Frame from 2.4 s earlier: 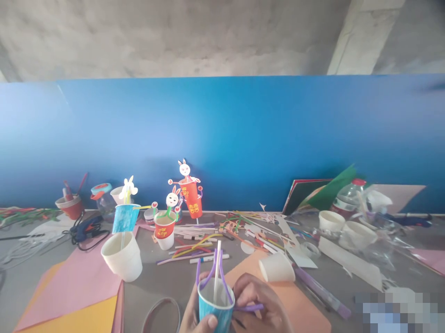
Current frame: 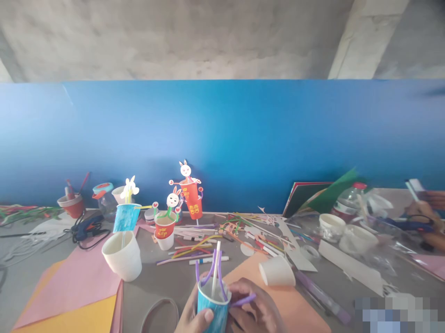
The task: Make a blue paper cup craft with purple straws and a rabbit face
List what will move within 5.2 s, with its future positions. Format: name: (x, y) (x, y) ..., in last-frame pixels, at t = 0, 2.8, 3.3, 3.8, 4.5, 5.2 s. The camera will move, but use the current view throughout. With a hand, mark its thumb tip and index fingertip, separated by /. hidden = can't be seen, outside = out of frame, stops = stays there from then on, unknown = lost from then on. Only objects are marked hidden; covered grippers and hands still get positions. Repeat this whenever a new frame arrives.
blue paper cup with purple straws: (213, 306) (220, 310) (220, 312) (219, 311) (222, 314) (222, 314)
right hand: (226, 307)/(225, 304) outside/(229, 306) outside/(233, 318) unknown

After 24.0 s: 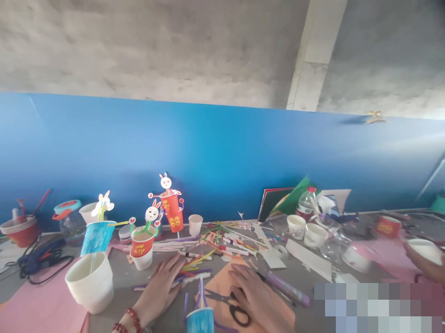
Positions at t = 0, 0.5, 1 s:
left hand: (179, 281)/(187, 264) (177, 282)/(187, 270) (172, 302)/(185, 278)
right hand: (234, 285)/(228, 275) (237, 283)/(230, 286) (238, 283)/(229, 284)

